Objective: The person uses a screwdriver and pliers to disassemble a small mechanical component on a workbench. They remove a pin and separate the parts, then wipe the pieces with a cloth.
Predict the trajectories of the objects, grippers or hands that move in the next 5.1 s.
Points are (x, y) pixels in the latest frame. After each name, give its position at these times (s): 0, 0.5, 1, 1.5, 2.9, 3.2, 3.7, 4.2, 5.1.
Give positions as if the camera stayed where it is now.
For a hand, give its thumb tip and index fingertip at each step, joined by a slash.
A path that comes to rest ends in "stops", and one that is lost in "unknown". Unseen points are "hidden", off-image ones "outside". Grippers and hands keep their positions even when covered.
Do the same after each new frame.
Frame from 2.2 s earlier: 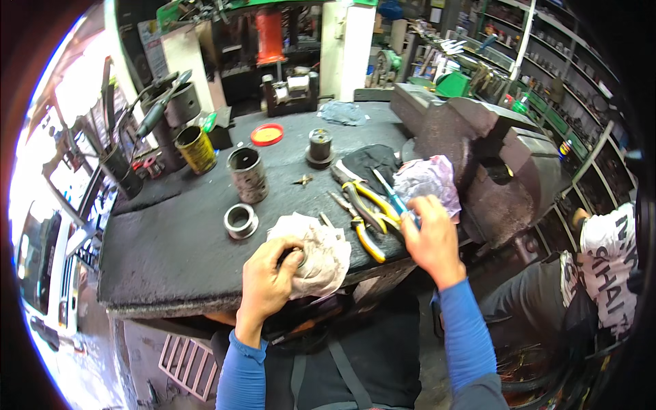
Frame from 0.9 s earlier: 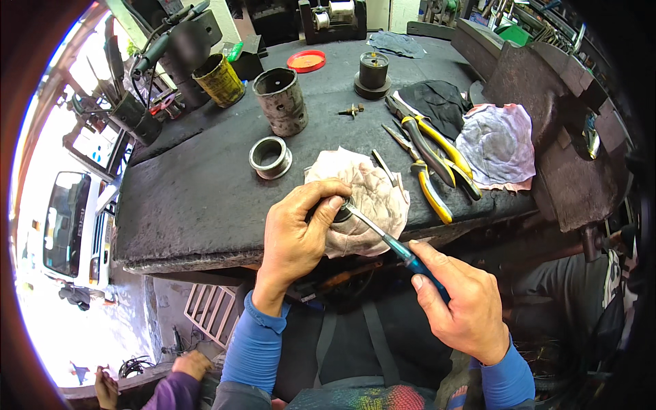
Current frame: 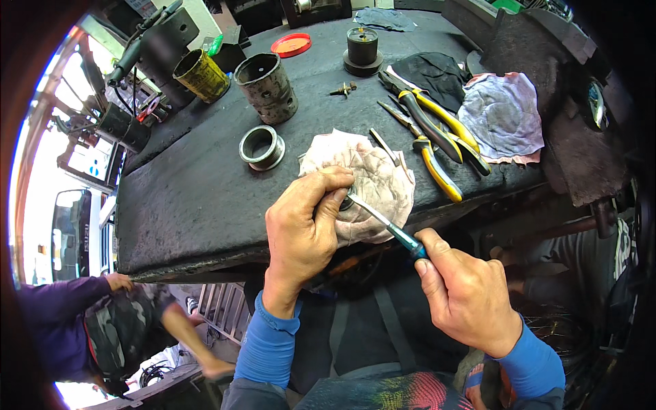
blue-handled screwdriver: (400, 235) (392, 231) (397, 236) (391, 236) (374, 232) (513, 135) (471, 121) stops
black and yellow combination pliers: (414, 100) (414, 100) (414, 100) (414, 100) (414, 100) (414, 100) (411, 102) (444, 67) (398, 271)
black round solenoid cap with copper studs: (341, 202) (343, 197) (343, 198) (335, 192) (334, 200) (329, 193) (343, 245) (333, 293) (350, 313)
left hand: (338, 189)/(343, 180) (341, 204)/(342, 186) (343, 205)/(344, 187) (333, 197)/(335, 179) (346, 211)/(331, 180) (341, 211)/(330, 173) (305, 221)/(334, 208) (325, 300)/(339, 251) (364, 338)/(334, 289)
right hand: (426, 268)/(423, 237) (414, 267)/(410, 245) (413, 267)/(405, 251) (402, 258)/(401, 228) (386, 266)/(380, 250) (498, 171)/(504, 141) (414, 129)/(435, 117) (457, 95)/(459, 103) (370, 314)/(372, 302)

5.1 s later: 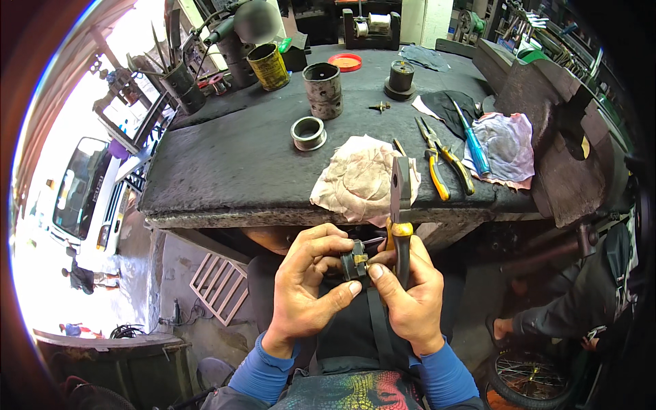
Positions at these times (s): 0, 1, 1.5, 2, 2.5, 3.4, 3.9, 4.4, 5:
black and yellow combination pliers: (400, 230) (405, 237) (373, 289) (365, 292) (358, 289) (357, 288) (366, 290) (358, 291) (375, 303)
black round solenoid cap with copper studs: (355, 262) (349, 252) (325, 242) (323, 248) (321, 240) (315, 239) (326, 235) (323, 242) (318, 234)
left hand: (361, 289)/(346, 239) (347, 262)/(347, 250) (335, 260)/(322, 239) (338, 271)/(316, 247) (315, 241)/(320, 243) (313, 243)/(315, 242) (326, 246)/(318, 242) (332, 261)/(314, 249) (313, 247)/(314, 237)
right hand: (370, 270)/(373, 263) (376, 277)/(384, 263) (372, 328)/(373, 291) (361, 331)/(363, 296) (356, 320)/(359, 293) (354, 322)/(358, 289) (362, 328)/(365, 292) (358, 325)/(354, 291) (381, 349)/(361, 320)

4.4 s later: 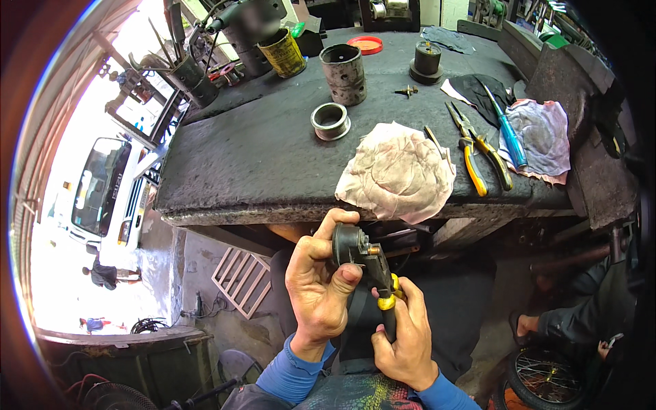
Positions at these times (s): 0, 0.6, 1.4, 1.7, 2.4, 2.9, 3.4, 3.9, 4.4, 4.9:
black and yellow combination pliers: (386, 296) (406, 309) (383, 340) (399, 305) (405, 323) (386, 340) (392, 334) (392, 343) (408, 304) (396, 332)
black round solenoid cap with copper studs: (350, 246) (345, 238) (354, 270) (370, 257) (365, 250) (363, 270) (373, 271) (376, 282) (382, 251) (372, 251)
left hand: (360, 269)/(339, 253) (338, 254)/(340, 239) (335, 295)/(343, 270) (374, 270)/(360, 258) (357, 259)/(357, 248) (345, 292)/(358, 265) (358, 297)/(363, 272) (355, 314)/(364, 283) (388, 261)/(373, 259) (361, 266)/(364, 249)
right hand: (385, 330)/(382, 294) (408, 356)/(388, 325) (418, 385)/(379, 370) (403, 343)/(403, 316) (411, 373)/(390, 338) (420, 387)/(376, 373) (410, 383)/(372, 360) (425, 388)/(382, 376) (408, 337)/(414, 310) (416, 381)/(380, 351)

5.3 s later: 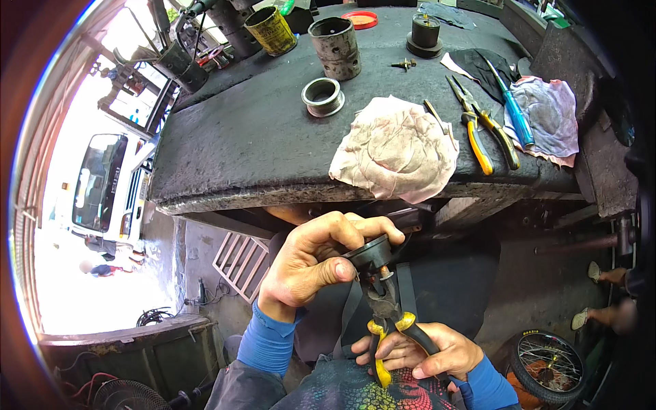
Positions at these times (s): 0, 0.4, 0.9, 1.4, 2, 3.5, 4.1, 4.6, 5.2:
black and yellow combination pliers: (391, 324) (395, 320) (401, 300) (387, 326) (391, 318) (405, 293) (391, 321) (399, 309) (397, 315)
black round solenoid cap with copper studs: (370, 255) (381, 257) (382, 240) (367, 256) (378, 252) (381, 240) (370, 244) (375, 247) (371, 235)
left hand: (350, 279)/(363, 249) (370, 285)/(368, 260) (378, 248)/(368, 240) (345, 277)/(355, 250) (367, 266)/(367, 247) (385, 251)/(372, 247) (357, 261)/(360, 240) (371, 258)/(365, 246) (361, 246)/(361, 234)
right hand: (421, 377)/(372, 350) (404, 364)/(381, 336) (405, 342)/(398, 307) (412, 381)/(368, 352) (399, 368)/(381, 344) (407, 326)/(409, 302) (411, 374)/(375, 344) (399, 352)/(390, 323) (408, 366)/(381, 333)

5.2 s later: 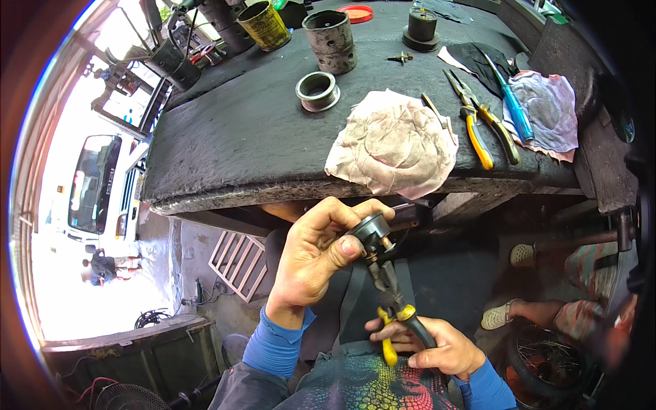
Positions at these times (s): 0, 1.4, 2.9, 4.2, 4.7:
black and yellow combination pliers: (397, 313) (392, 319) (392, 321) (394, 314) (408, 296)
black round solenoid cap with copper studs: (371, 233) (371, 248) (374, 253) (379, 248) (369, 222)
left hand: (361, 245)/(360, 231) (355, 264)/(361, 244) (359, 266)/(366, 244) (371, 258)/(365, 246) (365, 227)/(359, 224)
right hand: (409, 364)/(381, 331) (418, 371)/(375, 345) (412, 371)/(387, 355) (397, 359)/(379, 337) (407, 345)/(392, 310)

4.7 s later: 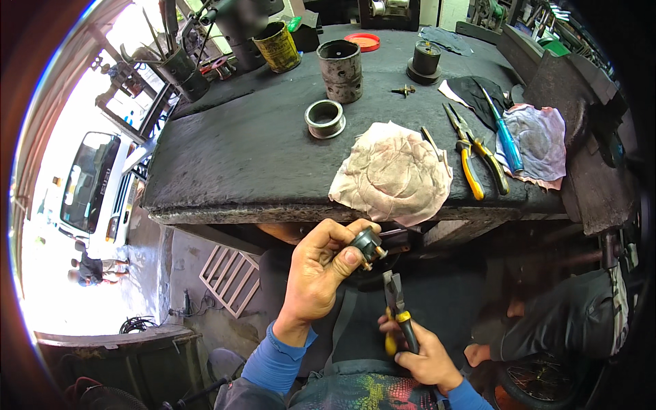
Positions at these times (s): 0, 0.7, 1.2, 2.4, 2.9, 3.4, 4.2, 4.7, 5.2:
black and yellow combination pliers: (399, 316) (386, 330) (399, 299) (391, 293) (381, 325) (391, 298) (381, 323) (392, 299) (382, 329)
black round solenoid cap with copper studs: (366, 245) (370, 265) (364, 241) (360, 249) (362, 257) (364, 250) (362, 257) (367, 253) (365, 258)
left hand: (362, 249)/(356, 246) (358, 276)/(360, 263) (366, 248)/(357, 245) (364, 255)/(354, 254) (351, 265)/(353, 255) (368, 256)/(356, 255) (352, 265)/(354, 255) (372, 261)/(357, 262) (358, 266)/(355, 257)
right hand: (397, 361)/(383, 329) (403, 377)/(377, 359) (399, 335)/(399, 305) (398, 324)/(398, 295) (402, 371)/(365, 344) (398, 331)/(397, 304) (401, 371)/(364, 345) (392, 332)/(395, 306) (396, 376)/(366, 343)

